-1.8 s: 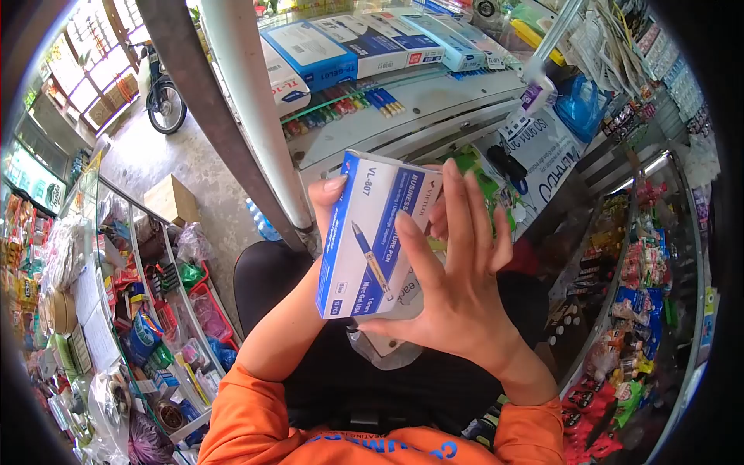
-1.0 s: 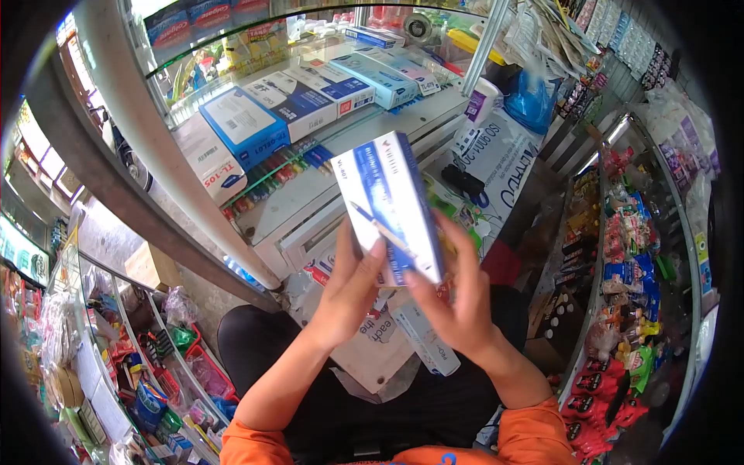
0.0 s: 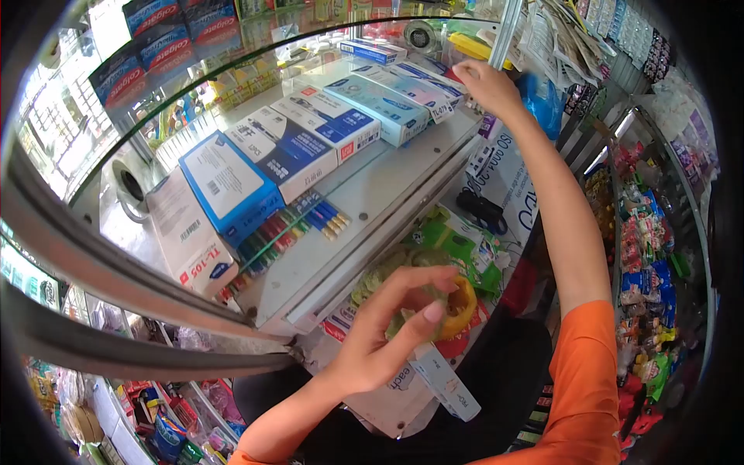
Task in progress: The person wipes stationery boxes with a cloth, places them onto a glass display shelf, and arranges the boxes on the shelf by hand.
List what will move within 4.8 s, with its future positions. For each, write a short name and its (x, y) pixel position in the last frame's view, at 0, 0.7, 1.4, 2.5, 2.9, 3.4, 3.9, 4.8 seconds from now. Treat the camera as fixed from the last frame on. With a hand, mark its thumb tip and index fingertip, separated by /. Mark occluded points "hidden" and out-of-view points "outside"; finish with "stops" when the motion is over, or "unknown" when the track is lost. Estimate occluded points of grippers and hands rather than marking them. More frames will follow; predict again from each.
white and blue Vietloi pen box: (372, 50) (367, 46) (365, 27) (343, 287) (352, 285) (373, 296) (399, 380) (385, 308)
green cloth: (401, 291) (401, 291) (401, 291) (423, 301) (430, 294) (412, 319) (387, 292) (467, 302)
left hand: (433, 313)/(446, 274) (381, 298)/(402, 239) (383, 311)/(408, 252) (272, 299)/(365, 251) (280, 290)/(364, 253) (325, 329)/(383, 283) (374, 341)/(421, 313) (306, 302)/(380, 278)
right hand: (453, 72)/(455, 71) (372, 61)/(388, 39) (380, 45)/(392, 29) (429, 329)/(437, 286) (452, 282)/(458, 272) (351, 402)/(316, 375) (390, 286)/(395, 175) (509, 290)/(467, 233)

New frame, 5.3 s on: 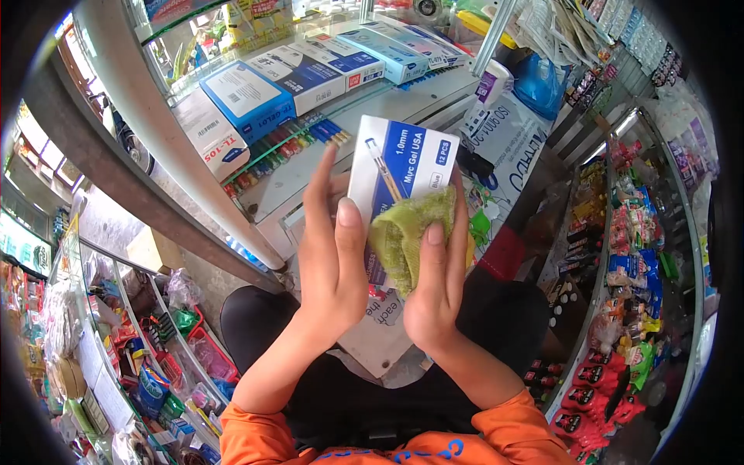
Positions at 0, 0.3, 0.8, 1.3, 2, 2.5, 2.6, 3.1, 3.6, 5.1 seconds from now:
white and blue Vietloi pen box: (399, 192) (395, 205) (376, 212) (382, 169) (362, 185) (418, 245) (417, 244) (399, 241) (393, 230) (453, 170)
green cloth: (409, 235) (409, 219) (443, 160) (376, 210) (397, 253) (456, 213) (462, 211) (442, 226) (446, 233) (476, 174)
left hand: (344, 205)/(332, 151) (368, 215)/(343, 150) (364, 219)/(376, 183) (349, 212)/(381, 187) (353, 190)/(331, 157) (421, 254)/(403, 182) (419, 254)/(403, 181) (403, 245)/(390, 175) (389, 231)/(379, 170) (424, 155)/(439, 148)
right hand: (443, 227)/(451, 170) (426, 211)/(464, 146) (494, 135)/(457, 101) (382, 196)/(404, 118) (416, 231)/(427, 166) (525, 98)/(485, 74) (509, 86)/(460, 84) (454, 196)/(441, 144) (477, 196)/(462, 152) (530, 162)/(546, 121)

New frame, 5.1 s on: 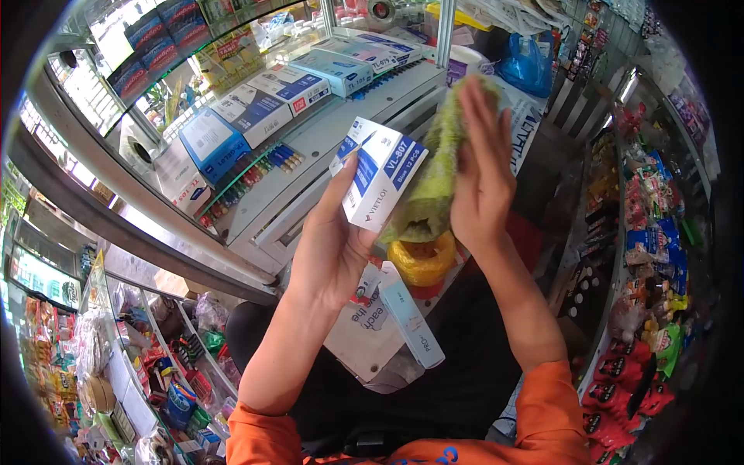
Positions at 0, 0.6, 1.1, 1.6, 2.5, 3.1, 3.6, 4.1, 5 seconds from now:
white and blue Vietloi pen box: (392, 42) (392, 42) (392, 42) (392, 42) (392, 42) (392, 42) (392, 42) (382, 42) (340, 21)
white and blue Vietloi pen box: (378, 172) (360, 175) (359, 167) (290, 158) (364, 21) (324, 29) stops
green cloth: (439, 169) (399, 192) (395, 196) (374, 228) (395, 228) stops
left hand: (339, 165)/(364, 154) (331, 168)/(358, 158) (328, 166)/(358, 163) (260, 167)/(282, 144) (346, 217)/(353, 179) (353, 228)/(363, 189) (330, 198)/(337, 159) (341, 152)/(326, 117) (338, 160)/(328, 124)
right hand: (457, 145)/(456, 95) (409, 193)/(396, 147) (382, 230)/(368, 208) (375, 228)/(356, 186) (398, 19)/(399, 26) (334, 32)/(347, 24) (336, 29)/(348, 16) (398, 63)/(389, 38) (349, 21)/(357, 6)

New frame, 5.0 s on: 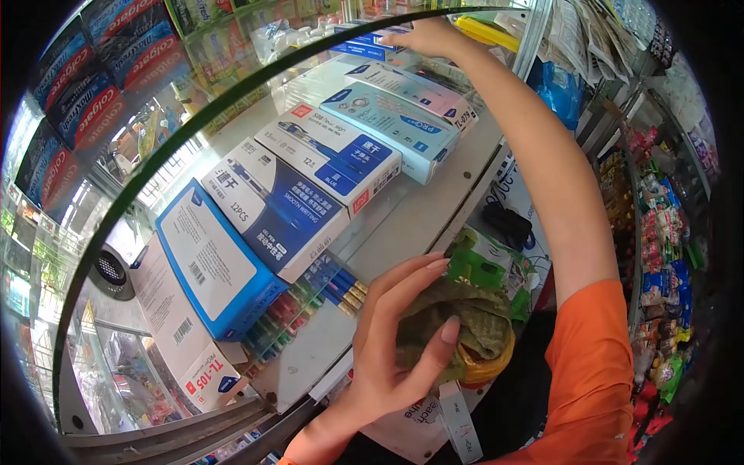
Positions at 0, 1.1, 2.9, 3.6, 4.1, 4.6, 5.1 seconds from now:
white and blue Vietloi pen box: (374, 36) (361, 30) stops
white and pastel TL-079 box: (413, 94) (395, 81) hidden (325, 55) stops
light blue pen box: (391, 127) (391, 127) (308, 64) (278, 76) stops
white and blue box with red label: (329, 155) (329, 155) (329, 155) (310, 147) (282, 109) (263, 92) (262, 96)
long purple plastic item: hidden hidden (345, 105) (345, 105) (345, 105) (345, 105) (277, 137)
left hand: (448, 327)/(431, 267) (449, 322)/(432, 266) (432, 338)/(402, 273) (415, 341)/(362, 261) (408, 344)/(349, 258) (406, 339)/(347, 256) (373, 352)/(349, 317)
right hand: (389, 37)/(398, 17) (445, 101)/(413, 83) (330, 78)/(338, 59) (371, 204)/(337, 151) (312, 142)/(297, 94) (280, 114)/(287, 76) (310, 151)/(294, 109)

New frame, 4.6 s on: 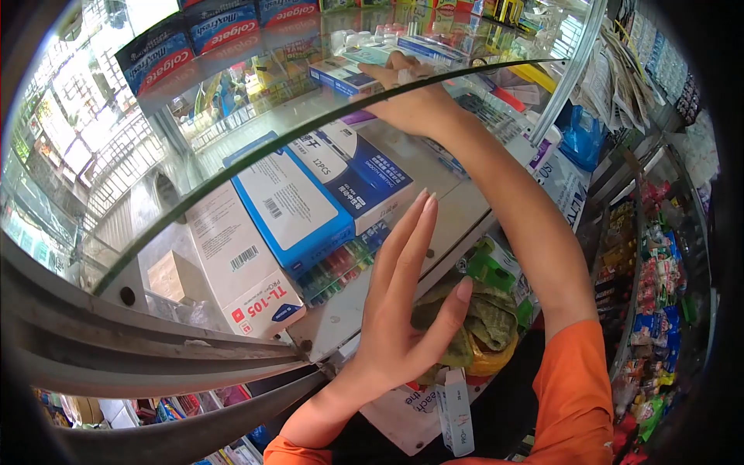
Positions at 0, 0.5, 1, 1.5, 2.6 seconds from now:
white and navy 12PCS pen box: (351, 172) (351, 172) (351, 172) (339, 132) (314, 89)
bright blue box with white panel: (287, 203) (287, 203) (287, 203) (287, 203) (304, 157)
long purple plastic item: (363, 116) (371, 114) (491, 129) stops
left hand: (458, 285)/(432, 205) (432, 290)/(424, 253) (424, 291)/(414, 253) (430, 315)/(426, 272) (405, 325)/(391, 263)
right hand: (359, 100)/(368, 70) (392, 132)/(380, 98) (426, 169)/(416, 124) (370, 159)/(359, 124) (308, 196)/(289, 160)

